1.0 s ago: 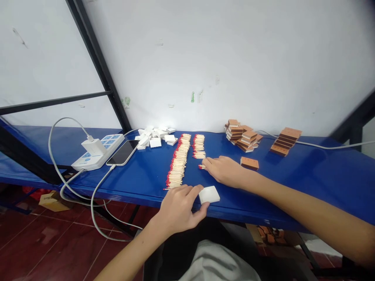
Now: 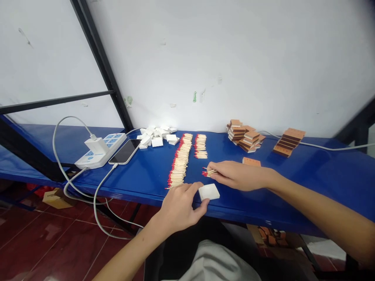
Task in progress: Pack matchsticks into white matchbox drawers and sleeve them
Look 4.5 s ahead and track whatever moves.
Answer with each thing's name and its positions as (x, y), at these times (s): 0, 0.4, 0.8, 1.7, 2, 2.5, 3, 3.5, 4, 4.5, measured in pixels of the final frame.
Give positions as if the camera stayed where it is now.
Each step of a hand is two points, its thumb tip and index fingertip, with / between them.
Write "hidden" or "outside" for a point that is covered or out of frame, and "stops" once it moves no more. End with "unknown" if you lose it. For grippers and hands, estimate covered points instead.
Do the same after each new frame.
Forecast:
white matchbox drawer: (209, 192) (207, 194) (208, 195) (209, 192) (209, 192) (209, 192) (209, 192) (206, 189) (204, 185) (204, 185)
bunch of red-tipped matchsticks: (209, 173) (209, 189) (207, 192) (208, 192) (209, 193) (209, 193) (209, 194) (206, 191) (205, 187) (205, 187)
single red-tipped matchstick: (207, 168) (209, 168) (209, 168) (209, 168) (208, 168) (209, 174) (205, 184) (205, 179) (209, 164) (208, 167)
left hand: (206, 200)/(204, 187) (206, 200)/(204, 186) (205, 200)/(204, 188) (205, 200)/(205, 188) (205, 200)/(204, 187) (205, 199)/(205, 184) (205, 200)/(204, 186) (202, 197)/(202, 184) (199, 194)/(205, 182) (199, 193)/(205, 185)
right hand: (211, 176)/(220, 180) (213, 193)/(219, 196) (210, 194)/(211, 197) (215, 188)/(214, 189) (211, 171)/(209, 170) (215, 174)/(215, 176) (211, 187)/(206, 188) (210, 180)/(211, 181) (211, 166)/(212, 169) (210, 168)/(212, 170)

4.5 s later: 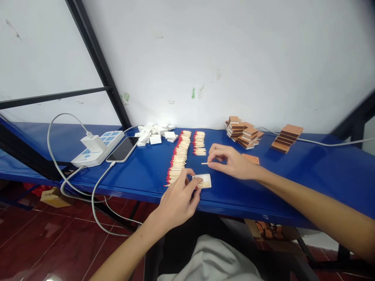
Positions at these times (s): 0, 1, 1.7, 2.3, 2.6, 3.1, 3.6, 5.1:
single red-tipped matchstick: (207, 163) (198, 178) hidden hidden hidden hidden hidden hidden
right hand: (208, 165)/(210, 167) (205, 178)/(196, 178) (204, 185)/(201, 187) (210, 159)/(204, 151) (209, 159)/(200, 154) (207, 159)/(201, 155) (207, 157)/(205, 158) (203, 153)/(200, 153)

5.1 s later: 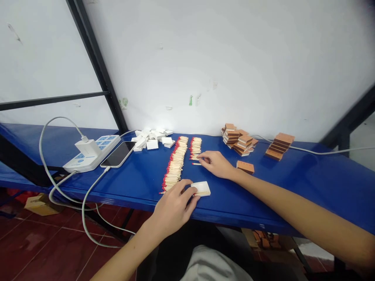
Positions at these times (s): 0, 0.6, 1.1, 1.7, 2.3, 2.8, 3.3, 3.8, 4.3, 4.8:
left hand: (196, 196)/(198, 192) (196, 196)/(200, 184) (196, 196)/(199, 182) (196, 196)/(200, 185) stops
right hand: (200, 160)/(196, 160) (200, 161)/(200, 166) (200, 163)/(201, 167) (200, 161)/(196, 162) (201, 161)/(202, 168) (201, 161)/(199, 165) (202, 160)/(197, 160) (201, 161)/(198, 165) (201, 161)/(195, 160) (201, 162)/(195, 159)

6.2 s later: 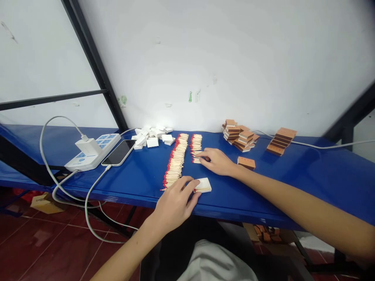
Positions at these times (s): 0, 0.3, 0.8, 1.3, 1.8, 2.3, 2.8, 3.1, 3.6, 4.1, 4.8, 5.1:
bunch of red-tipped matchsticks: (197, 160) (197, 160) (198, 160) (198, 160) (198, 160) (198, 160) (198, 161) (198, 161) (198, 165) (200, 169) (203, 173) (203, 171)
right hand: (200, 159)/(195, 159) (201, 158)/(197, 159) (204, 157)/(199, 159) (206, 158)/(200, 158) (204, 157)/(199, 158) (200, 158)/(198, 160) (198, 163)/(200, 166) (197, 162)/(200, 167) (199, 165)/(200, 168) (200, 169)/(201, 171) (202, 174)/(208, 175) (203, 174)/(207, 175)

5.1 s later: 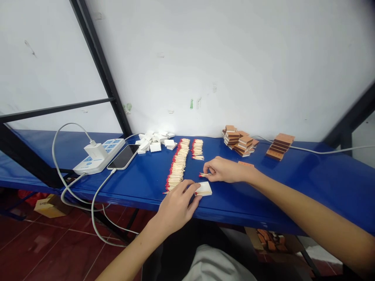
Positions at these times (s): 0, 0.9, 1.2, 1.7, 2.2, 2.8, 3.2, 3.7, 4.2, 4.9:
bunch of red-tipped matchsticks: (204, 175) (206, 174) (202, 185) (201, 189) (204, 190) (202, 188) (200, 191) (200, 190) (203, 189) (205, 191)
single red-tipped matchstick: hidden hidden hidden (199, 176) (200, 178) (206, 171) (200, 188) hidden hidden hidden
left hand: (198, 196)/(202, 187) (198, 194)/(200, 178) (198, 195)/(198, 175) (199, 195)/(201, 184) (199, 196)/(202, 189) (197, 195)/(200, 184) (198, 196)/(200, 187) stops
right hand: (204, 178)/(208, 179) (209, 180)/(212, 180) (206, 191)/(208, 189) (202, 193)/(203, 191) (198, 174)/(203, 175) (206, 172)/(208, 175) (202, 190)/(203, 191) (201, 190)/(202, 191) (200, 170)/(205, 175) (199, 160)/(197, 162)

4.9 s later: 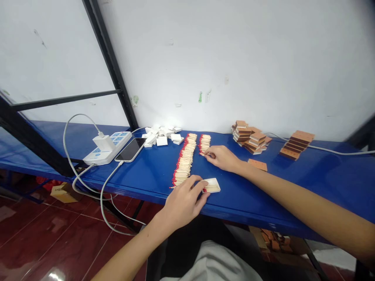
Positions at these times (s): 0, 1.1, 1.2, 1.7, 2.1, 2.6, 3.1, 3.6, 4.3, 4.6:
right hand: (206, 156)/(204, 157) (215, 160)/(207, 159) (215, 160)/(207, 159) (208, 159)/(206, 160) (208, 155)/(203, 155) (208, 157)/(206, 160) (208, 158)/(204, 158) (207, 159)/(203, 159) (210, 153)/(206, 156) (210, 155)/(207, 157)

